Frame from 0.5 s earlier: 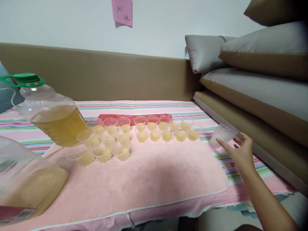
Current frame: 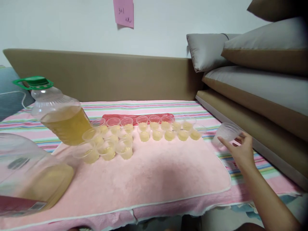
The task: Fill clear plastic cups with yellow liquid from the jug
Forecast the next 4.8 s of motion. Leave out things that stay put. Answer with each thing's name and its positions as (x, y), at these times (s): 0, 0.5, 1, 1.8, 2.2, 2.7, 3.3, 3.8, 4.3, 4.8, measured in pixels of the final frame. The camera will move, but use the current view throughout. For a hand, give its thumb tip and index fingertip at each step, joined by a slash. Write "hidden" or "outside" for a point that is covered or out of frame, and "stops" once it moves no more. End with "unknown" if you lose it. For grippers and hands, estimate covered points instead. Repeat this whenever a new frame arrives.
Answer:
stack of clear plastic cups: (226, 135) (241, 138) (177, 156) (163, 167) (161, 169) (162, 172) (167, 164) (207, 139) (230, 131) (225, 135)
right hand: (218, 138)/(237, 132) (227, 142)/(257, 131) (174, 166)/(190, 140) (169, 173)/(173, 159) (167, 173)/(170, 159) (168, 175)/(168, 164) (171, 169)/(176, 156) (198, 148)/(229, 135) (214, 137)/(250, 127) (215, 136)/(242, 130)

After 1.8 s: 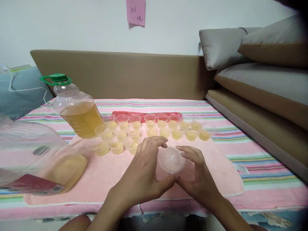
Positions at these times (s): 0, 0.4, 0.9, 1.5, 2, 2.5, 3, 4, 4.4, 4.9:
stack of clear plastic cups: (171, 162) (170, 164) (170, 167) (175, 160) (220, 138) (245, 131) (238, 136) stops
empty clear plastic cup: hidden hidden hidden (152, 160) (146, 165) (152, 160) (153, 159) (154, 160) (154, 160) (151, 161)
left hand: (174, 174)/(169, 147) (165, 179)/(169, 154) (160, 180)/(170, 156) (149, 174)/(147, 150) (144, 171)/(149, 154) (153, 166)/(155, 153) (157, 164)/(156, 150) (138, 144)/(136, 156) (138, 151)/(132, 161) (141, 164)/(135, 178)
right hand: (177, 169)/(182, 156) (175, 170)/(179, 156) (176, 172)/(176, 160) (178, 166)/(185, 154) (208, 147)/(244, 135) (226, 138)/(268, 129) (226, 138)/(258, 133) (245, 134)/(272, 131) (174, 159)/(178, 144) (153, 166)/(160, 143)

